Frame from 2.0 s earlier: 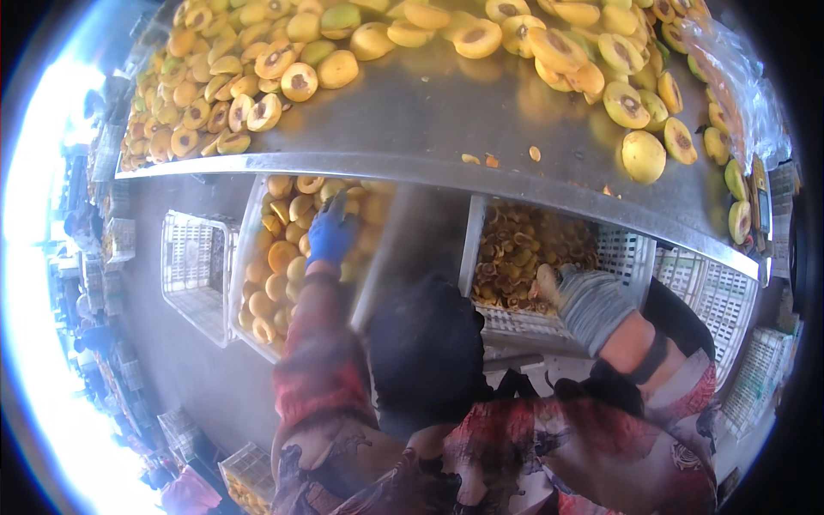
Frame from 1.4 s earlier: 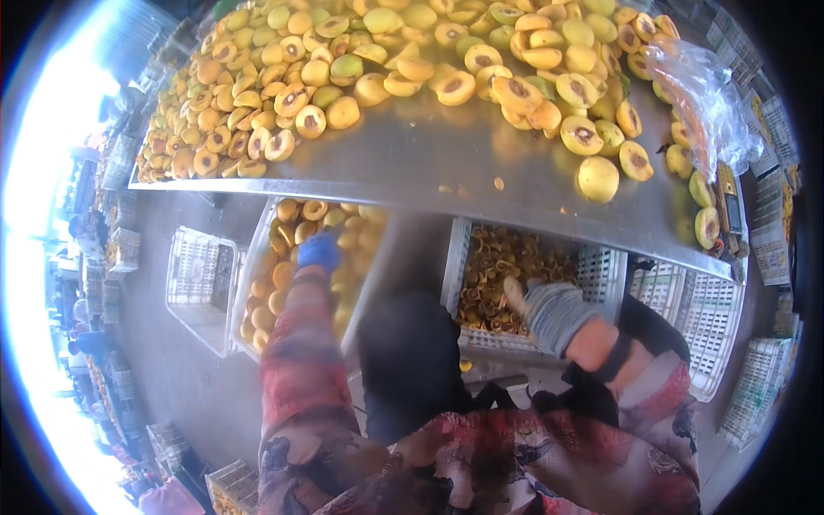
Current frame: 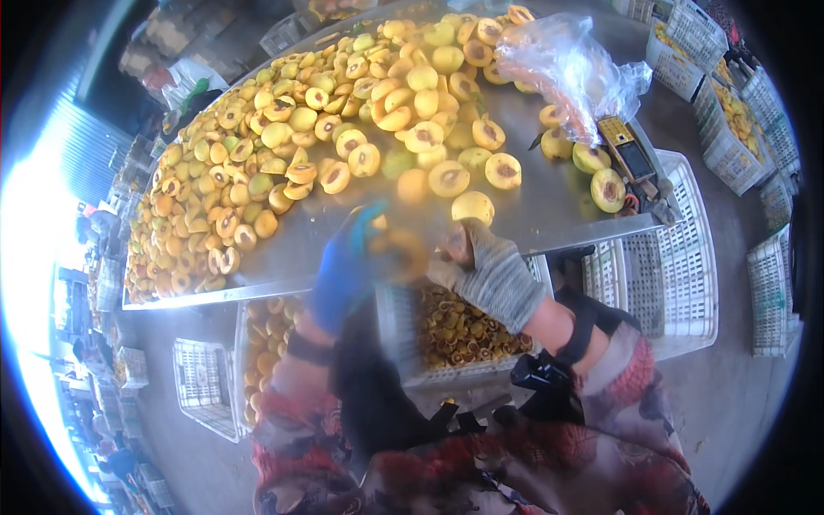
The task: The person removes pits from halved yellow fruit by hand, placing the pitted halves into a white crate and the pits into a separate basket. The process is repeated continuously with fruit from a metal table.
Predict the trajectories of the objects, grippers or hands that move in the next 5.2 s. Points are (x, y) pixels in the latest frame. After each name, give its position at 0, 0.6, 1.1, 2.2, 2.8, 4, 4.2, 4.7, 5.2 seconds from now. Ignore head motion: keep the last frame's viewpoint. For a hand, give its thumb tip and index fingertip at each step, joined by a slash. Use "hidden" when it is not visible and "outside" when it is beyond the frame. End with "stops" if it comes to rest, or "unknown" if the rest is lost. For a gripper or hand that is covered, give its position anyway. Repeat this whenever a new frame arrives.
orange-yellow peach half: (397, 255) (365, 277) (370, 285) (376, 287) (383, 284) (391, 301) (388, 306) (385, 310) (383, 291)
pitting knife with wooden handle: (444, 255) (401, 283) (394, 287) hidden hidden (401, 346) (401, 347) (401, 351) (398, 323)
left hand: (392, 251)/(384, 215) (379, 271)/(366, 245) (384, 272)/(371, 256) (372, 281)/(363, 260) (380, 277)/(377, 257) (395, 291)/(402, 277) (382, 293)/(400, 281) (381, 297)/(403, 284) (361, 273)/(390, 257)
right hand: (430, 276)/(443, 245) (397, 304)/(407, 280) (398, 298)/(401, 292) (376, 345)/(367, 330) (383, 345)/(372, 324) (392, 366)/(392, 349) (398, 376)/(400, 358) (399, 385)/(400, 381) (400, 361)/(396, 340)

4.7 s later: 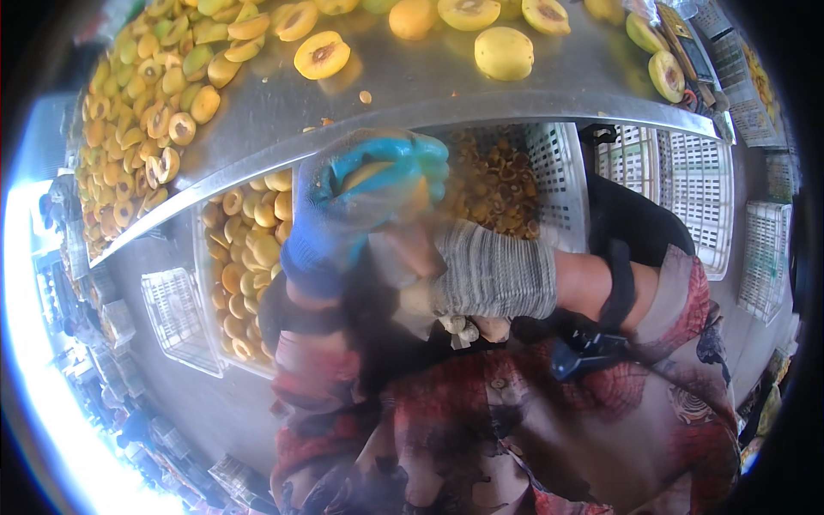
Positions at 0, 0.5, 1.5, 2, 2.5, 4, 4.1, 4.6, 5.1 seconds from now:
orange-yellow peach half: (386, 187) (383, 152) (382, 152) (251, 225) hidden hidden hidden hidden hidden
yellow peach half with split flesh: (322, 55) (322, 55) (322, 55) (322, 55) (322, 55) (322, 55) (322, 55) (322, 55) (363, 53)
pitting knife with wooden handle: (412, 255) (398, 208) (434, 180) (450, 168) (431, 197) (411, 236) (409, 234) (438, 210) (493, 131)
left hand: (374, 165)/(410, 144) (337, 123)/(385, 99) (339, 120)/(380, 98) (231, 206)/(227, 175) (233, 192)/(233, 191) (272, 194)/(270, 184) (269, 206)/(268, 191) (299, 64)/(278, 35) (360, 53)/(346, 33)
right hand: (415, 316)/(413, 304) (407, 269)/(396, 235) (466, 194)/(454, 160) (487, 165)/(469, 142) (452, 192)/(460, 184) (456, 229)/(431, 211) (454, 227)/(441, 213) (454, 226)/(443, 198) (489, 170)/(495, 132)

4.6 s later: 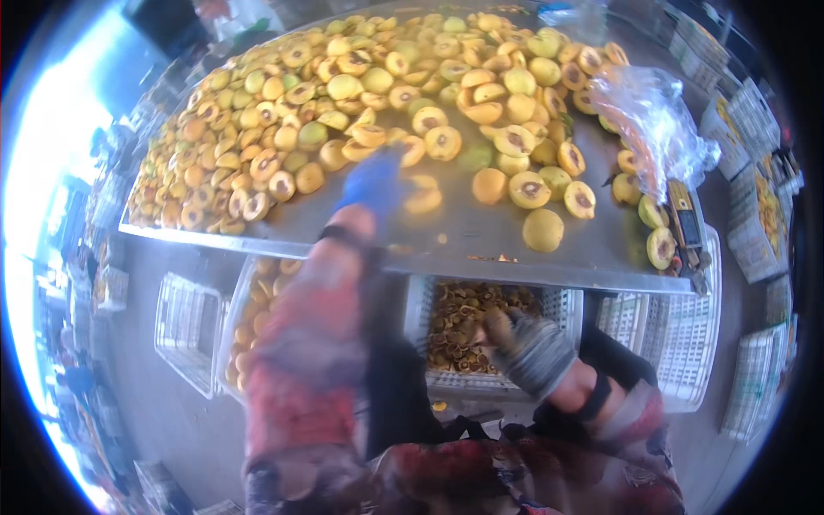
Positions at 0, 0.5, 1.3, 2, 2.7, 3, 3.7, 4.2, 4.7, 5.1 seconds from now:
yellow peach half with split flesh: (421, 194) (457, 214) (441, 284) (449, 289) (465, 290) (454, 297) (451, 316) (456, 312) (424, 281) (290, 315)
pitting knife with wooden handle: (474, 332) (521, 289) (450, 289) (436, 297) (441, 300) (443, 321) (443, 352) (452, 356) (455, 339) (489, 338)
left hand: (402, 191)/(392, 159) (454, 212)/(446, 188) (450, 276)/(447, 246) (455, 282)/(445, 251) (438, 273)/(458, 252) (451, 284)/(450, 263) (445, 292)/(446, 288) (428, 284)/(455, 290) (383, 243)/(432, 238) (273, 303)/(287, 289)
right hand: (481, 345)/(480, 326) (512, 313)/(523, 291) (466, 313)/(462, 292) (433, 315)/(430, 299) (434, 334)/(428, 319) (431, 343)/(425, 327) (442, 381)/(430, 343) (454, 387)/(445, 379) (467, 369)/(468, 331) (508, 348)/(496, 330)

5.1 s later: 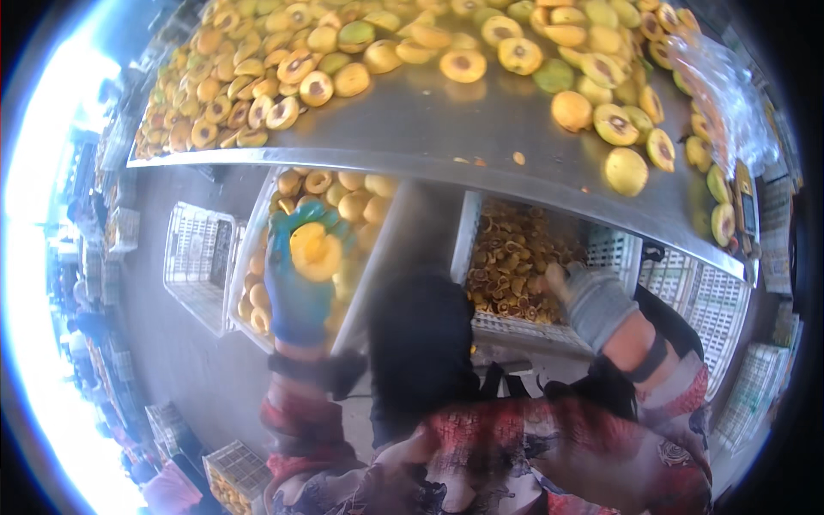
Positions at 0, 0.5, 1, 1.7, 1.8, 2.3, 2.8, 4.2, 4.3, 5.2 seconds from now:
round pale yellow peach half: (624, 171) (624, 171) (624, 171) (624, 171) (624, 171) (621, 169) (626, 167) (533, 202) (537, 206) (552, 215)
pitting knife with wooden handle: (542, 283) (521, 295) (518, 292) (672, 162) (705, 151) (752, 187) (739, 181) (499, 217) (493, 220) (495, 225)
left hand: (292, 236)/(310, 217) (312, 174)/(307, 166) (327, 174)/(323, 168) (321, 268)/(323, 248) (326, 244)/(330, 209) (621, 198)/(608, 150) (625, 184)/(615, 152) (527, 197)/(525, 158) (521, 183)/(524, 159) (551, 206)/(546, 164)
right hand: (562, 297)/(550, 275) (537, 288)/(529, 275) (530, 296)/(520, 281) (639, 176)/(663, 158) (665, 167)/(693, 144) (725, 199)/(731, 188) (716, 204)/(724, 181) (489, 223)/(490, 212) (482, 228)/(486, 210) (495, 256)/(496, 239)

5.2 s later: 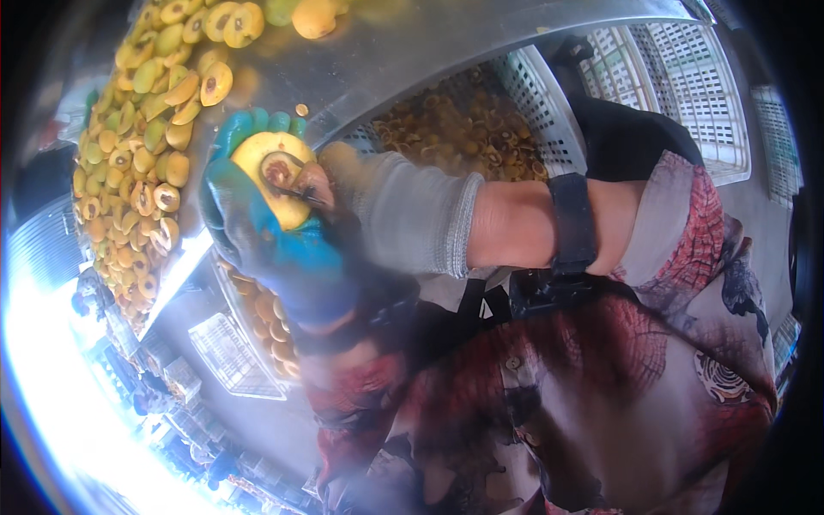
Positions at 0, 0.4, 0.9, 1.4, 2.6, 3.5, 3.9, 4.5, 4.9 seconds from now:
round pale yellow peach half: (274, 178) (285, 171) (309, 157) (309, 158) (310, 162) (311, 164) (336, 173) (268, 237) (265, 227)
pitting knife with wooden handle: (306, 193) (311, 195) hidden hidden (388, 251) (392, 219) (387, 260) (324, 300) (388, 229)
left hand: (296, 150)/(243, 130) (234, 167)/(251, 115) (294, 158)/(281, 116) (263, 166)/(263, 137) (300, 146)/(306, 123) (349, 173)/(341, 125) (365, 198)/(337, 111) (281, 233)/(281, 187) (273, 197)/(299, 156)
right hand: (321, 226)/(327, 197) (339, 223)/(331, 201) (355, 265)/(362, 257) (359, 278)/(378, 281) (367, 284)/(386, 292) (386, 285)/(382, 225) (405, 324)/(398, 270) (351, 355)/(344, 318) (381, 259)/(359, 221)

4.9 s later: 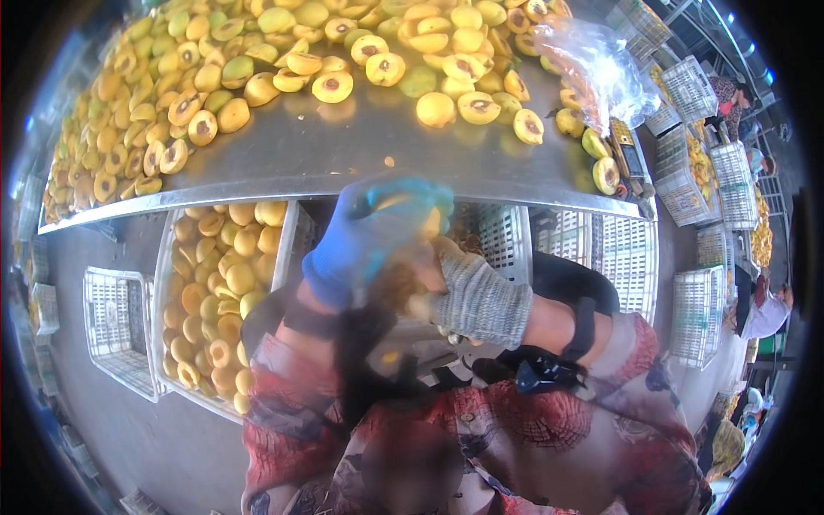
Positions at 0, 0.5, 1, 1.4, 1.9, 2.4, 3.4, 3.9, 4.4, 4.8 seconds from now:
round pale yellow peach half: (409, 216) (396, 204) (286, 203) (180, 273) (218, 259) (216, 262) hidden hidden hidden hidden
yellow peach half: (332, 86) (332, 86) (332, 86) (332, 86) (332, 86) (332, 86) (317, 95) (358, 134) (424, 171) (419, 176)
pitting knife with wooden handle: (425, 273) (409, 234) (422, 259) (416, 272) (406, 277) (391, 273) (433, 230) (469, 187) (439, 198) (416, 201)
left hand: (424, 204)/(437, 194) (381, 172)/(404, 174) (218, 178)/(286, 152) (163, 253)/(168, 248) (217, 263)/(213, 250) (213, 277)/(203, 261) (320, 92)/(306, 68) (364, 133)/(359, 106) (412, 141)/(415, 131) (435, 160)/(431, 146)
right hand: (408, 292)/(405, 259) (414, 246)/(420, 230) (459, 264)/(420, 225) (447, 275)/(414, 247) (429, 278)/(403, 256) (411, 288)/(387, 254) (443, 252)/(436, 245) (447, 226)/(462, 193) (444, 198)/(438, 204) (426, 202)/(420, 217)

